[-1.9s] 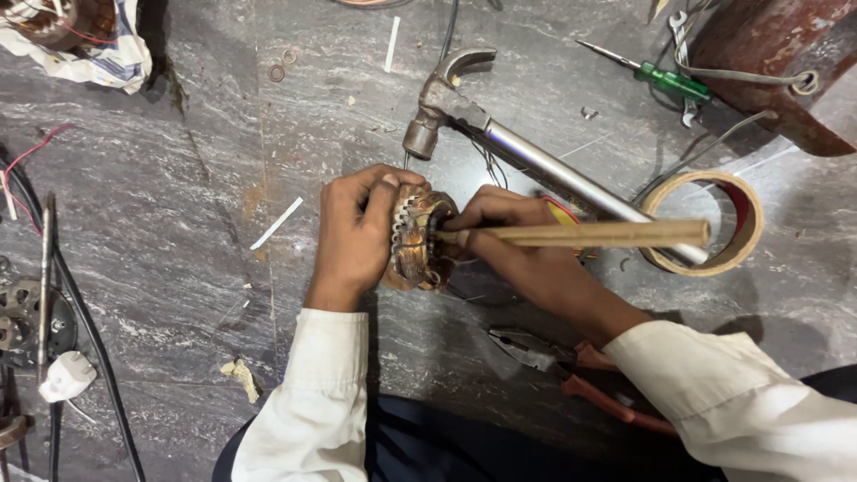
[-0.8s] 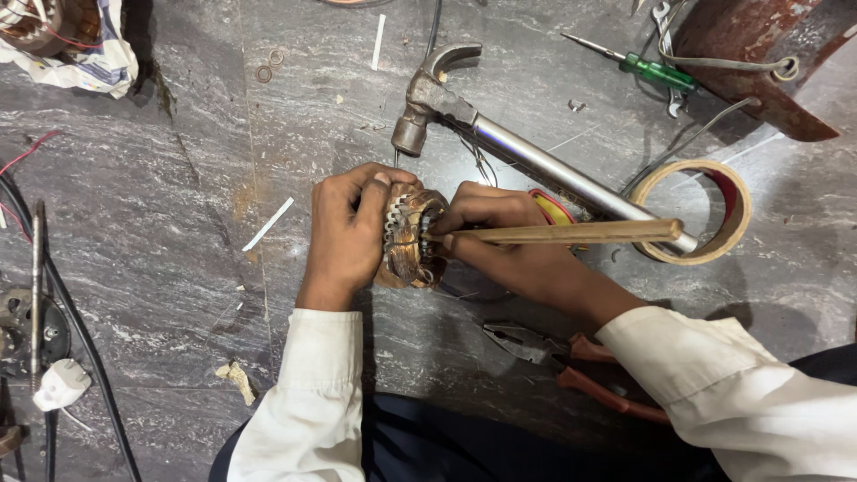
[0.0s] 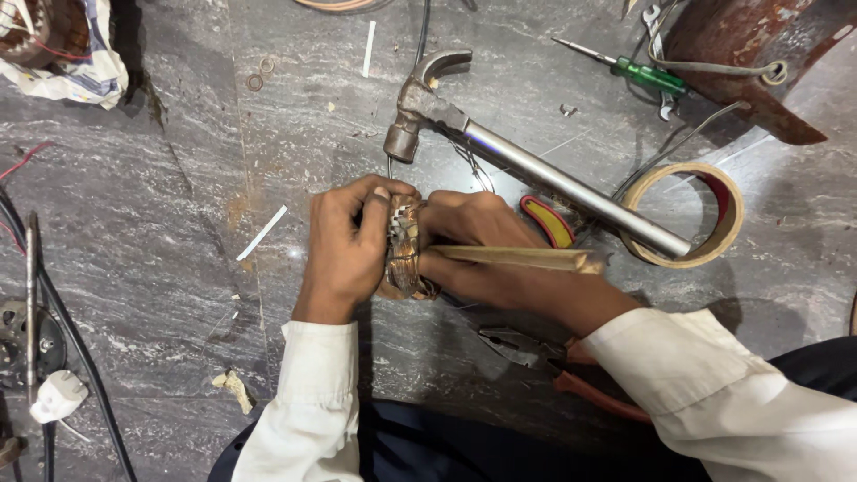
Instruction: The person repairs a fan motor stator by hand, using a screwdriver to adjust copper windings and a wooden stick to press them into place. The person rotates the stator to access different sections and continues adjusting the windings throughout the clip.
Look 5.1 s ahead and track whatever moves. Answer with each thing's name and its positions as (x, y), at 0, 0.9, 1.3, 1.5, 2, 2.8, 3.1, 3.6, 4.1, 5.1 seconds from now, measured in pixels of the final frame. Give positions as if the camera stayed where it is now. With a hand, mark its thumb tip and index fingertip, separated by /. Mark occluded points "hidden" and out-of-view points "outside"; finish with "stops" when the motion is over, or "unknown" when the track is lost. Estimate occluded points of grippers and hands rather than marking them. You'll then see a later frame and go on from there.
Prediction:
flat wooden stick: (516, 257) (521, 277) (534, 273) (539, 236) (537, 232) (536, 229) (540, 240) (539, 250) (547, 232) (544, 244)
left hand: (379, 193)/(407, 192) (404, 188)/(404, 195) (378, 190)/(406, 186) (397, 179)/(399, 167) (380, 177)/(405, 191) (376, 172)/(408, 187) (377, 170)/(409, 186) (386, 179)/(408, 190) stops
right hand: (415, 267)/(421, 247) (417, 277)/(424, 251) (416, 266)/(433, 252) (425, 262)/(431, 252) stops

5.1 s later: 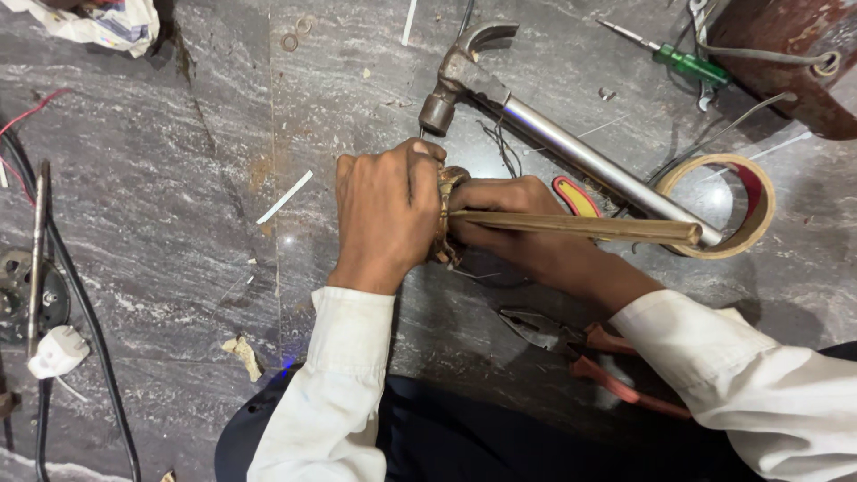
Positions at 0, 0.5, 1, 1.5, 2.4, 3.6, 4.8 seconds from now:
copper-wound fan motor stator: (446, 216) (446, 218) (419, 206) (418, 207) (419, 211) (418, 211) (423, 205)
flat wooden stick: (576, 225) (576, 226) (611, 60) (533, 73) (560, 158) (604, 139) (546, 233)
left hand: (422, 148)/(440, 162) (421, 154)/(441, 164) (376, 133)/(413, 145) (371, 130)/(414, 144) (381, 136)/(413, 156) stops
right hand: (455, 236)/(458, 227) (457, 240)/(464, 229) (516, 126)/(507, 140) (502, 97)/(500, 115) (460, 177)/(448, 197) (504, 146)/(488, 173) (457, 245)/(456, 216)

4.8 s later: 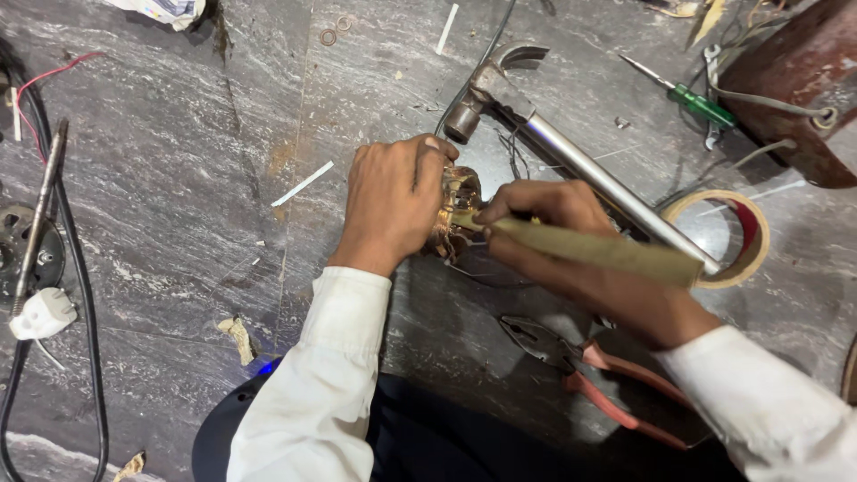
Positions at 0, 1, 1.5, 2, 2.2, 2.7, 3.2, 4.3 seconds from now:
flat wooden stick: (578, 245) (582, 217) (562, 228) (548, 220) (554, 221) (557, 218) (550, 227) (556, 210)
right hand: (495, 248)/(493, 221) (502, 229)/(481, 206) (487, 237)/(459, 206) (478, 235)/(457, 212) (481, 230)/(458, 214) (489, 236)/(462, 213) (487, 235)/(459, 213) (484, 224)/(461, 204)

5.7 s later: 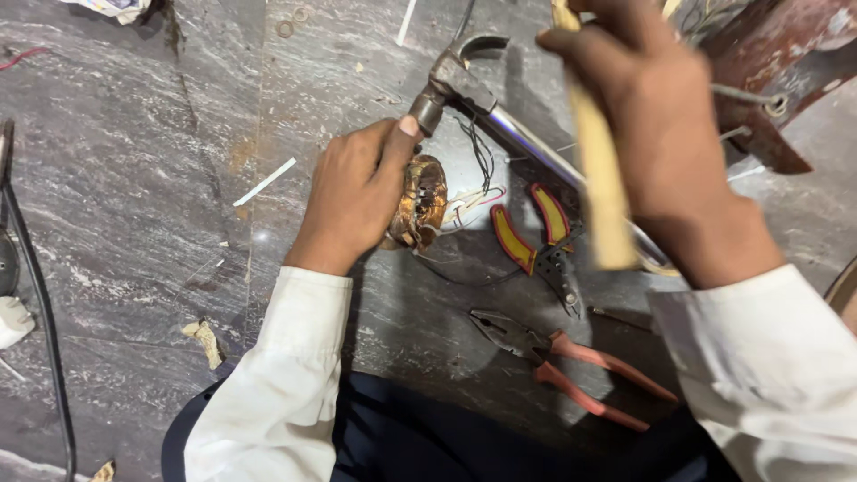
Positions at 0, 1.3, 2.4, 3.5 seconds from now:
flat wooden stick: (592, 134) (512, 74) (490, 126) (490, 126)
left hand: (405, 126)/(404, 150) (446, 152)/(413, 111) (432, 256)/(425, 136) (446, 222)/(449, 147)
right hand: (564, 69)/(540, 29) (517, 220)/(500, 169) (581, 274)/(593, 247) (83, 121)/(55, 89)

